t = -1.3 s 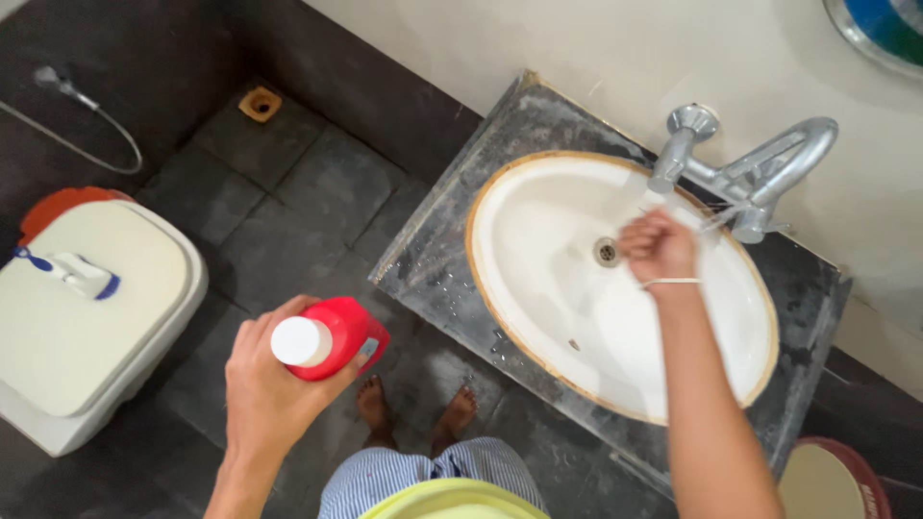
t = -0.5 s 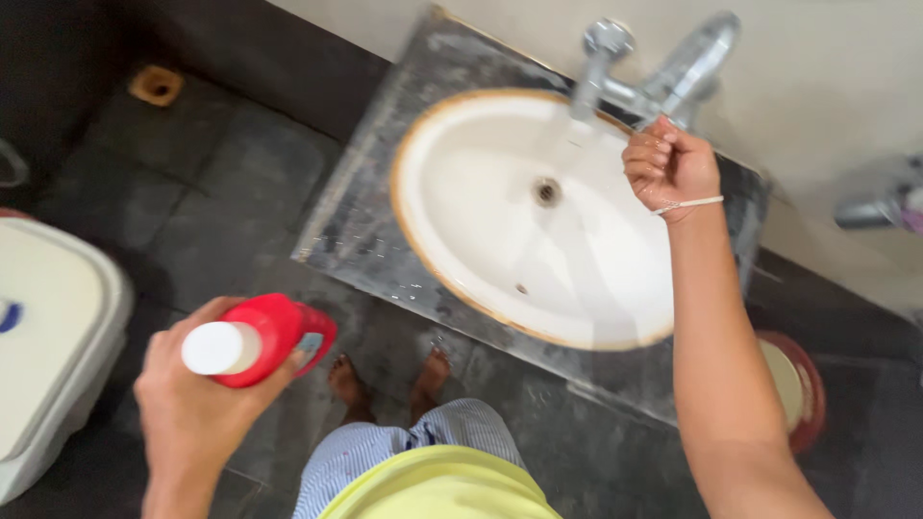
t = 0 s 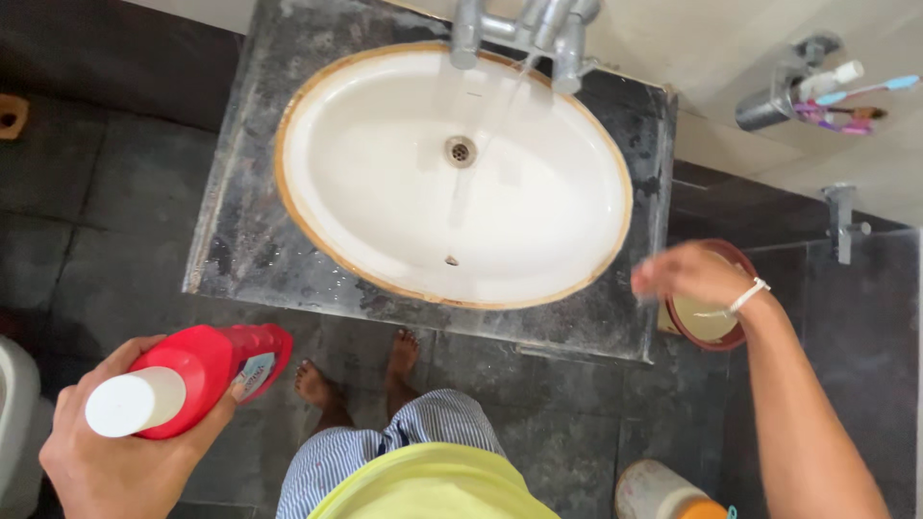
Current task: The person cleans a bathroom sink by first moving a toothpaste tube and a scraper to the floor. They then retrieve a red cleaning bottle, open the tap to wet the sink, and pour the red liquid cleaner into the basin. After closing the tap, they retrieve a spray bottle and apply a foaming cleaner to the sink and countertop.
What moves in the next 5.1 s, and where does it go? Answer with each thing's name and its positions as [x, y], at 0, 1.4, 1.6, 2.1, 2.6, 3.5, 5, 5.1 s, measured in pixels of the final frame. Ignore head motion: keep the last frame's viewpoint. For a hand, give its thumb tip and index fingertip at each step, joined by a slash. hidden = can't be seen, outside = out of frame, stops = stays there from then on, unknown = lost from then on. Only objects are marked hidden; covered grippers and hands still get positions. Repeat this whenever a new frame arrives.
red Harpic cleaner bottle: [213, 372] [259, 376] [276, 363] [254, 383] [242, 384] [243, 428] [252, 439] [245, 440]
white bottle cap: [133, 402] [186, 408] [214, 386] [188, 411] [183, 412] [185, 474] [196, 491] [192, 492]
left hand: [233, 398]/[166, 353] [278, 400]/[221, 349] [294, 387]/[227, 334] [268, 406]/[199, 355] [261, 410]/[194, 358] [272, 448]/[188, 410] [279, 450]/[192, 432] [269, 453]/[193, 441]
right hand: [650, 260]/[639, 272] [668, 227]/[661, 233] [620, 208]/[597, 218] [542, 65]/[546, 81] [484, 259]/[490, 280] [562, 96]/[565, 93] [509, 190]/[535, 168] [515, 196]/[518, 204]

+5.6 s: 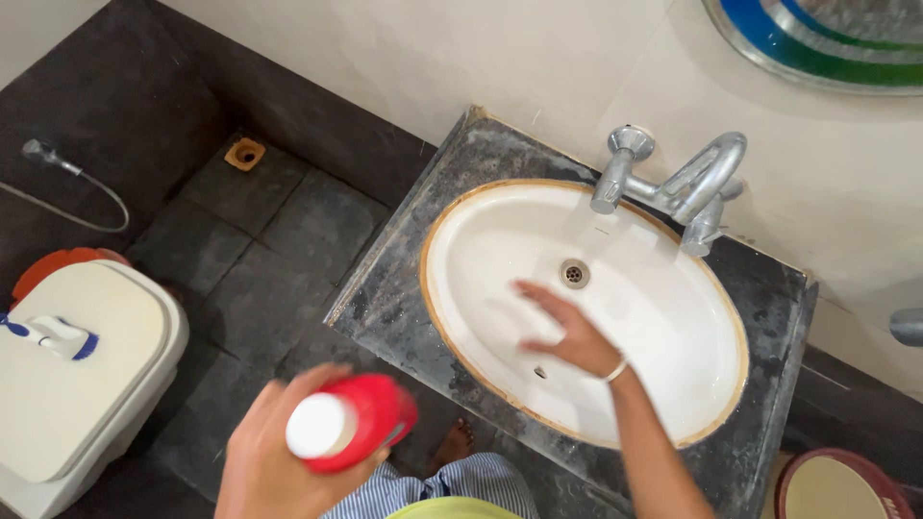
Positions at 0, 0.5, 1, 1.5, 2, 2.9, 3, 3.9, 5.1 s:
red Harpic cleaner bottle: [366, 418] [516, 282] [498, 280] [501, 295] [590, 285] [587, 234] [587, 235] [570, 184] [516, 210]
white bottle cap: [320, 425] [526, 184] [507, 180] [492, 172] [360, 143] [337, 169] [334, 166] [396, 137] [377, 141]
left hand: [380, 452]/[343, 371] [527, 208]/[554, 171] [524, 195]/[518, 156] [489, 198]/[503, 149] [358, 143]/[376, 124] [333, 170]/[352, 154] [330, 169]/[349, 153] [394, 146]/[406, 127] [377, 148]/[387, 133]
right hand: [515, 349]/[513, 282] [502, 311]/[535, 259] [477, 295]/[532, 274] [476, 305]/[534, 285] [567, 284]/[622, 259] [563, 230]/[613, 206] [562, 231]/[609, 206] [546, 183]/[583, 161] [497, 215]/[532, 174]

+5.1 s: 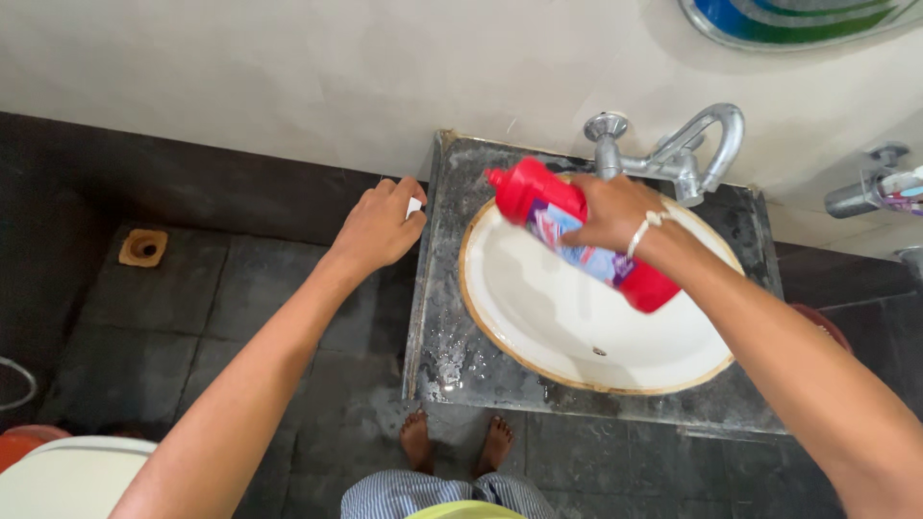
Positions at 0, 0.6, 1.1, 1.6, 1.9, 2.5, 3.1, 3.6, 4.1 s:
red Harpic cleaner bottle: [580, 235] [617, 326] [616, 403] [628, 414] [659, 421] [742, 493] outside outside outside
white bottle cap: [414, 208] [409, 223] [396, 308] [388, 350] [392, 346] [418, 336] [476, 334] [546, 347] [581, 339]
left hand: [418, 215]/[419, 197] [409, 235]/[412, 211] [397, 318]/[397, 296] [387, 361]/[387, 339] [392, 358]/[394, 335] [416, 348]/[419, 326] [474, 349]/[477, 326] [548, 363]/[548, 339] [583, 355]/[580, 333]
right hand: [567, 245]/[579, 198] [603, 343]/[600, 278] [610, 423]/[602, 359] [623, 434]/[616, 368] [648, 440]/[645, 374] [720, 501]/[732, 432] outside/[833, 470] outside outside

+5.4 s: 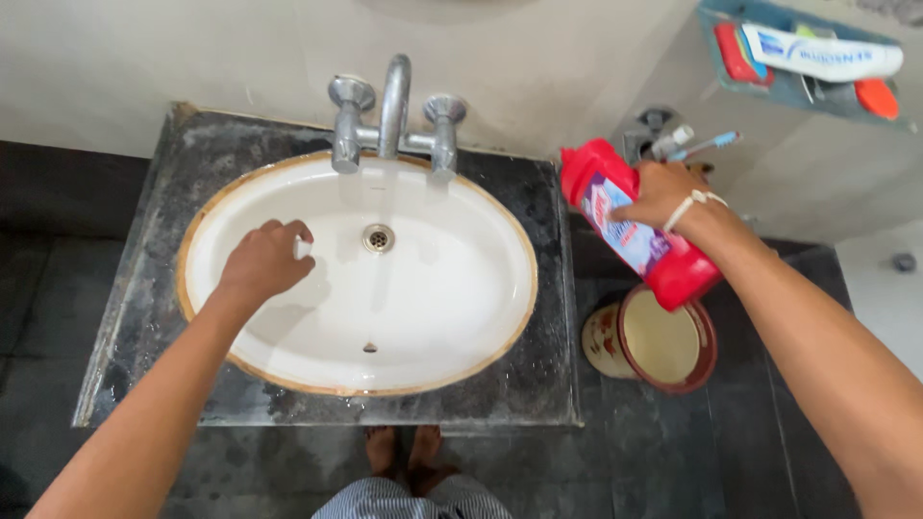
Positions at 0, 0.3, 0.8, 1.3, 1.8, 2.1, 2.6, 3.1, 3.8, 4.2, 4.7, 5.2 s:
red Harpic cleaner bottle: [636, 223] [632, 192] [626, 181] [645, 240] [535, 290] [379, 282] [522, 359] [482, 366] [609, 324] [644, 412] [649, 362] [601, 295]
white bottle cap: [301, 248] [301, 262] [261, 280] [230, 283] [129, 265] [49, 260] [103, 267] [121, 251] [151, 247] [160, 253] [169, 254] [156, 264]
left hand: [306, 263]/[305, 241] [304, 276]/[303, 256] [267, 296]/[264, 273] [238, 299]/[233, 274] [140, 279]/[137, 251] [60, 271]/[60, 246] [110, 280]/[113, 254] [130, 263]/[135, 238] [160, 259]/[167, 233] [169, 263]/[175, 241] [175, 265]/[182, 240] [164, 275]/[169, 252]
right hand: [616, 220]/[639, 191] [608, 191]/[628, 161] [603, 181]/[626, 145] [629, 243]/[664, 212] [516, 279]/[546, 252] [355, 281]/[388, 251] [490, 348]/[518, 309] [452, 358]/[474, 305] [570, 310]/[607, 257] [620, 401]/[644, 333] [633, 357]/[655, 293] [573, 285]/[598, 233]

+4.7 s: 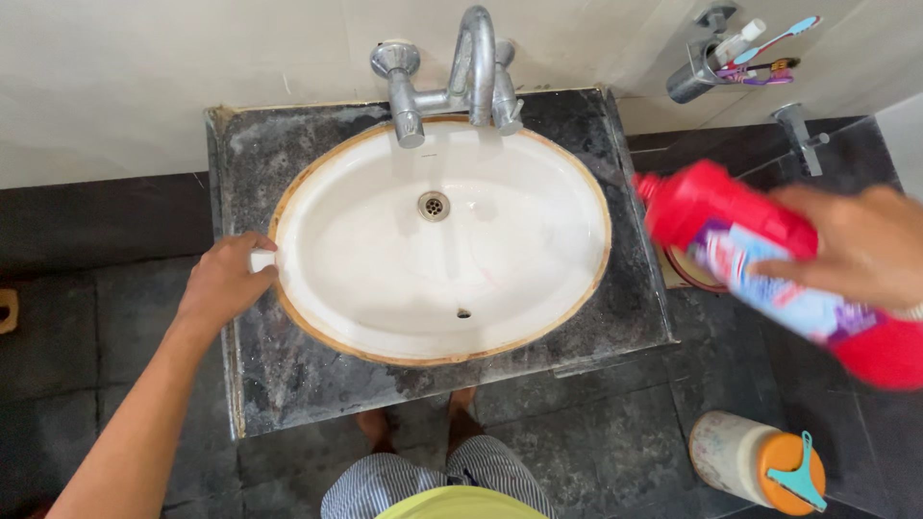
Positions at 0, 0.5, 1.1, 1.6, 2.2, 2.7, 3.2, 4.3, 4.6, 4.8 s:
red Harpic cleaner bottle: [782, 274] [726, 217] [597, 291] [436, 251] [536, 245] [440, 241] [640, 294] [420, 222] [421, 219] [394, 259]
white bottle cap: [263, 261] [254, 273] [207, 284] [157, 277] [170, 277] [172, 273] [208, 266] [97, 396] [101, 377] [93, 387]
left hand: [272, 271]/[269, 245] [266, 283]/[261, 259] [221, 290]/[217, 265] [171, 286]/[168, 263] [185, 282]/[181, 260] [187, 281]/[184, 257] [221, 275]/[219, 255] [116, 399]/[102, 373] [120, 379]/[107, 352] [111, 390]/[99, 365]
right hand: [766, 272]/[776, 205] [694, 213]/[709, 154] [588, 278]/[617, 267] [425, 244]/[443, 218] [532, 224]/[557, 227] [429, 232]/[445, 211] [627, 272]/[655, 261] [406, 211]/[417, 186] [408, 214]/[418, 184] [380, 256]/[385, 225]

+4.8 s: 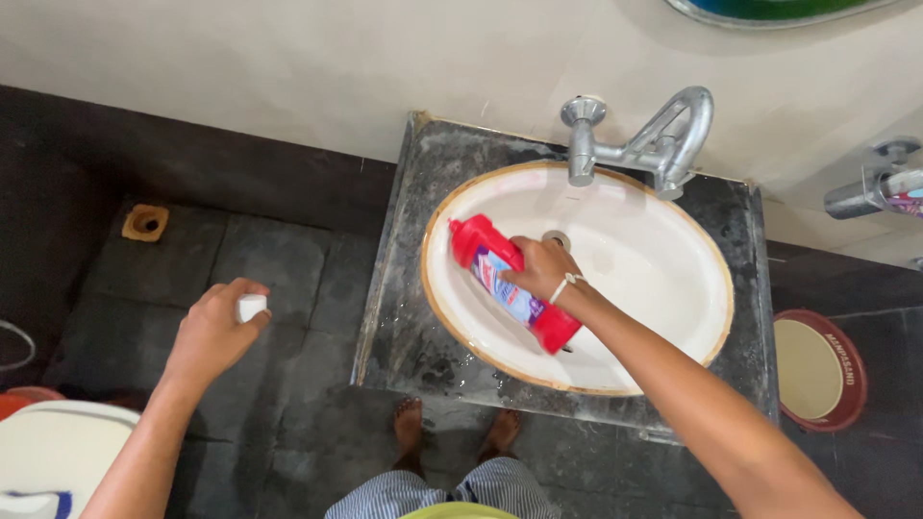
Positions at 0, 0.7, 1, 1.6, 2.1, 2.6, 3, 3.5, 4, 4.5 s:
red Harpic cleaner bottle: [512, 283] [733, 464] [832, 451] [644, 398] [714, 354] [766, 377] [618, 309] [734, 320] [731, 279] [727, 282]
white bottle cap: [252, 307] [311, 297] [356, 293] [426, 278] [462, 265] [447, 281] [474, 270] [485, 271] [489, 277] [461, 296]
left hand: [264, 314]/[262, 291] [323, 306]/[323, 282] [365, 304]/[366, 278] [436, 287]/[438, 262] [479, 281]/[470, 251] [464, 288]/[450, 258] [494, 278]/[479, 250] [504, 281]/[490, 254] [509, 284]/[493, 258] [479, 302]/[460, 277]
right hand: [503, 276]/[512, 251] [716, 453]/[713, 398] [811, 436]/[825, 395] [637, 399]/[633, 348] [702, 350]/[706, 311] [750, 362]/[759, 335] [598, 299]/[614, 280] [730, 314]/[741, 288] [723, 273]/[738, 248] [716, 270]/[729, 249]

